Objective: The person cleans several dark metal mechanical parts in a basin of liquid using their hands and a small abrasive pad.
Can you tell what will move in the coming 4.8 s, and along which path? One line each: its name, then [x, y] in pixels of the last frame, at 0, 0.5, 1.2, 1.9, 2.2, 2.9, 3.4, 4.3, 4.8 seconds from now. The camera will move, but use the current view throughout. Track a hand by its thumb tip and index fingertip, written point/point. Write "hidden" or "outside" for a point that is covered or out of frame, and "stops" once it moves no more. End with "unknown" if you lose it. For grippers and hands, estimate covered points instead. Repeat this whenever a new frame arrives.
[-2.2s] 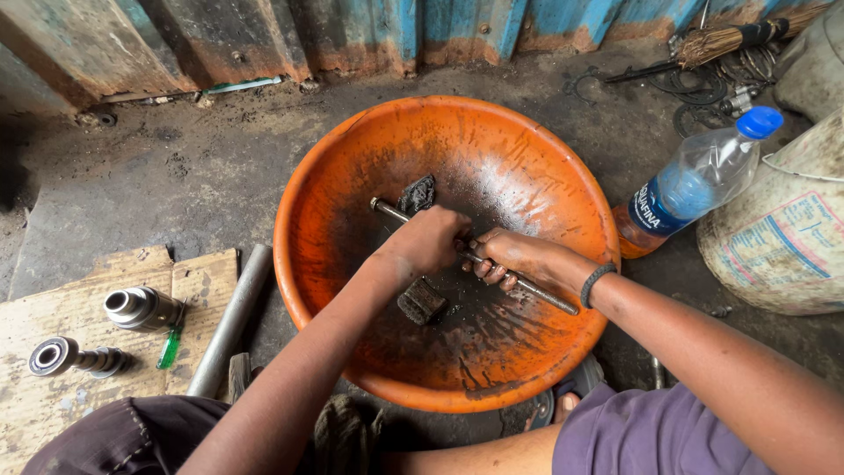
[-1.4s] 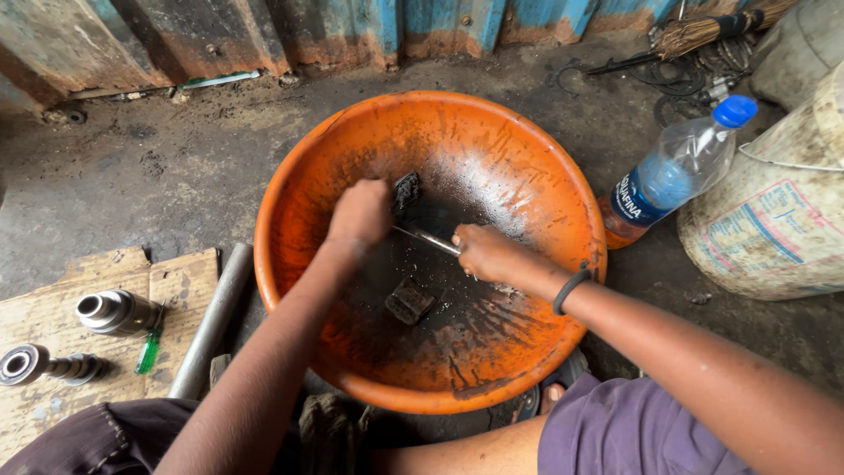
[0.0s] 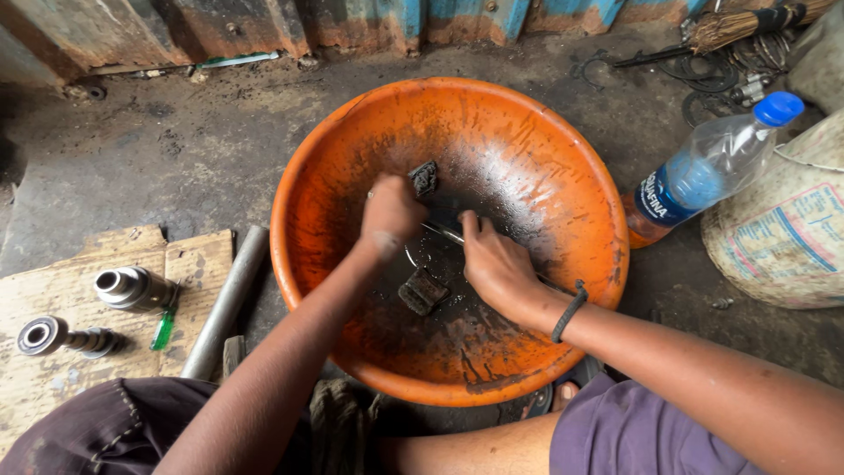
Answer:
long steel bolt: [468, 244] [467, 240] [463, 246] [475, 248] [473, 240] [477, 236] [485, 242] [477, 236] [472, 232]
small dark abrasive pad: hidden hidden [443, 227] [404, 220] [437, 216] [405, 217] [426, 219] [408, 213] [429, 218]
left hand: [414, 207]/[409, 200] [403, 198]/[396, 188] [436, 225]/[433, 223] [397, 198]/[389, 191] [423, 209]/[418, 205] [395, 198]/[394, 194] [411, 203]/[413, 201] [397, 193]/[398, 191] [411, 208]/[416, 201]
right hand: [481, 248]/[471, 214] [465, 243]/[468, 224] [459, 247]/[453, 244] [461, 236]/[452, 251] [463, 229]/[455, 246] [462, 244]/[473, 240] [468, 246]/[480, 248] [463, 241]/[470, 249] [465, 232]/[474, 243]

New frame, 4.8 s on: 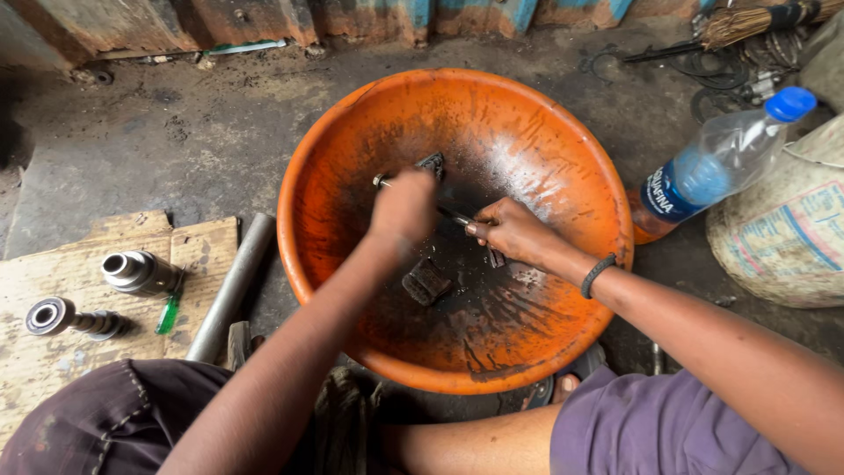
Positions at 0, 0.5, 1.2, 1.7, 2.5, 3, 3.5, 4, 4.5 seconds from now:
small dark abrasive pad: [438, 214] [467, 216] [444, 209] [454, 212] [415, 209] [441, 207] [458, 214] [477, 221] [475, 224]
left hand: [420, 203]/[425, 196] [459, 225]/[454, 215] [422, 210]/[427, 206] [438, 203]/[440, 197] [402, 199]/[404, 198] [421, 204]/[423, 199] [449, 218]/[444, 214] [452, 222]/[457, 210] [453, 220]/[454, 211]
right hand: [473, 229]/[481, 239] [478, 232]/[480, 239] [476, 215]/[486, 244] [479, 215]/[486, 245] [470, 239]/[485, 245] [476, 227]/[477, 253] [474, 228]/[470, 223] [482, 245]/[485, 252] [485, 251]/[488, 250]

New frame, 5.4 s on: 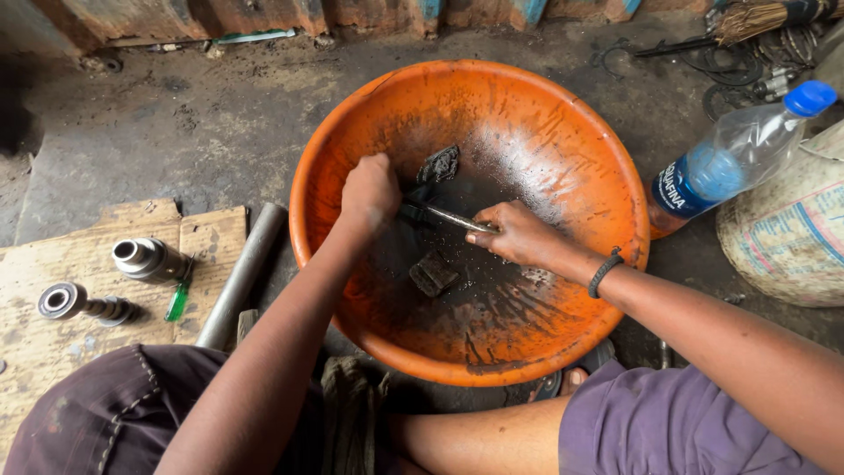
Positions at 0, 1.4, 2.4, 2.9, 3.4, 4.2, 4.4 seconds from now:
small dark abrasive pad: [413, 203] [429, 203] [432, 203] [459, 207] [480, 221] [436, 209] [417, 198]
left hand: [390, 182]/[390, 178] [404, 183]/[409, 177] [410, 187]/[410, 180] [441, 202]/[437, 202] [464, 214]/[464, 205] [419, 194]/[420, 183] [395, 176]/[394, 165]
right hand: [470, 237]/[478, 237] [471, 227]/[477, 196] [469, 237]/[479, 238] [479, 248]/[495, 241] [475, 249]/[493, 240] [472, 229]/[478, 216] [476, 224]/[487, 230]

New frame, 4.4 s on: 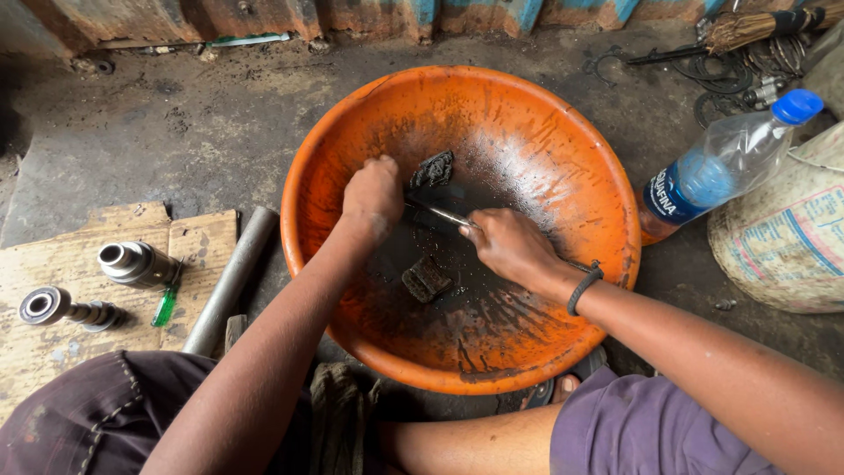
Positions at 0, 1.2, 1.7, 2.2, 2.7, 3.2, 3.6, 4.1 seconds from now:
small dark abrasive pad: [409, 205] [405, 215] [408, 209] [444, 205] [450, 219] [404, 237] [396, 269] [425, 223]
left hand: [386, 181]/[385, 170] [380, 199]/[372, 177] [388, 192]/[384, 175] [424, 205]/[420, 179] [429, 216]/[423, 192] [396, 224]/[388, 223] [404, 244]/[403, 248] [411, 218]/[411, 212]
right hand: [467, 231]/[479, 237] [464, 227]/[462, 252] [464, 218]/[465, 245] [463, 226]/[471, 223] [462, 243]/[473, 236] [458, 247]/[470, 240] [460, 240]/[464, 219] [471, 240]/[479, 242]

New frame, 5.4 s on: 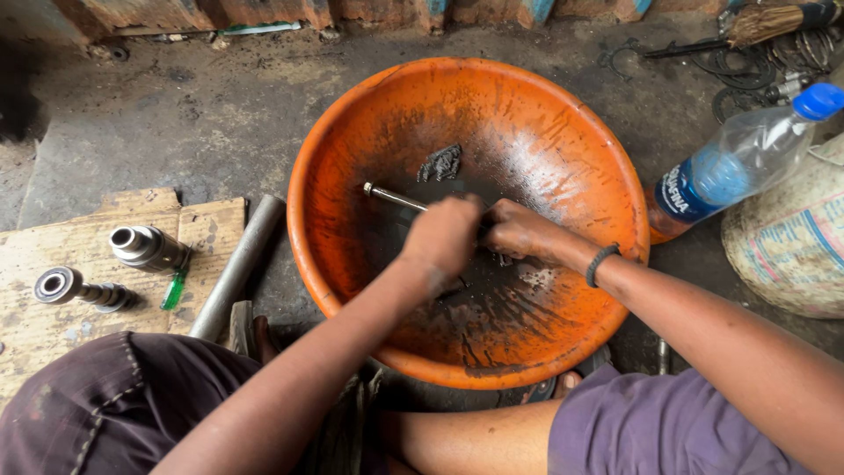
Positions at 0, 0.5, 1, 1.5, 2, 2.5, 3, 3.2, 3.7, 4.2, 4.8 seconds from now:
long steel bolt: [481, 226] [481, 224] [484, 226] [460, 173] [535, 131] [526, 176] [515, 214] [515, 218] [509, 217] [502, 218] [491, 220]
small dark abrasive pad: [481, 223] [429, 210] [405, 205] [385, 108] [387, 99] [407, 110] [429, 170] [406, 240] [432, 232] [405, 194] [491, 231]
left hand: [455, 225]/[462, 216] [406, 200]/[409, 193] [378, 177]/[382, 173] [388, 83]/[384, 83] [387, 82]/[374, 85] [402, 91]/[392, 93] [443, 144]/[425, 150] [420, 208]/[418, 207] [415, 227]/[419, 229] [407, 191]/[404, 189] [468, 234]/[475, 222]
right hand: [485, 240]/[481, 245] [472, 237]/[481, 228] [478, 238]/[486, 238] [477, 210]/[484, 214] [531, 130]/[533, 104] [565, 148]/[582, 137] [568, 206]/[562, 200] [563, 212]/[556, 210] [556, 214]/[548, 208] [533, 204]/[547, 184] [530, 229]/[528, 214]

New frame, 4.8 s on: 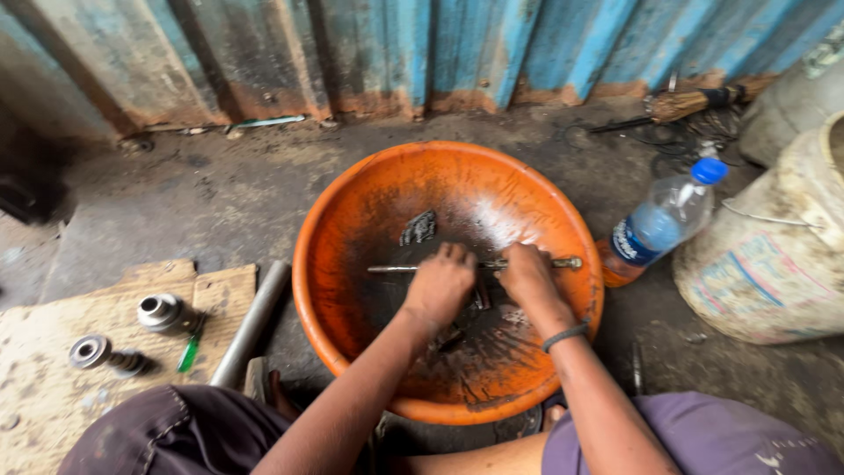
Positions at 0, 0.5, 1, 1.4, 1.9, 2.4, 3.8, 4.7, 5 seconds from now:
long steel bolt: [475, 265] [478, 264] [459, 269] [461, 264] [459, 286] [456, 272] [464, 275] [470, 289] [462, 288]
small dark abrasive pad: [475, 274] [438, 272] [405, 308] [403, 302] [384, 283] [443, 274] [400, 273] [397, 284] [448, 291]
left hand: [456, 279]/[462, 268] [427, 268]/[431, 257] [394, 306]/[397, 304] [391, 290]/[395, 287] [381, 286]/[382, 260] [422, 285]/[434, 259] [387, 277]/[388, 276] [383, 271]/[384, 277] [425, 294]/[425, 296]
right hand: [508, 271]/[505, 259] [494, 273]/[500, 254] [490, 272]/[482, 263] [495, 268]/[486, 258] [473, 293]/[474, 291] [474, 281]/[462, 262] [462, 278]/[467, 269] [461, 291]/[465, 281] [468, 291]/[464, 282]

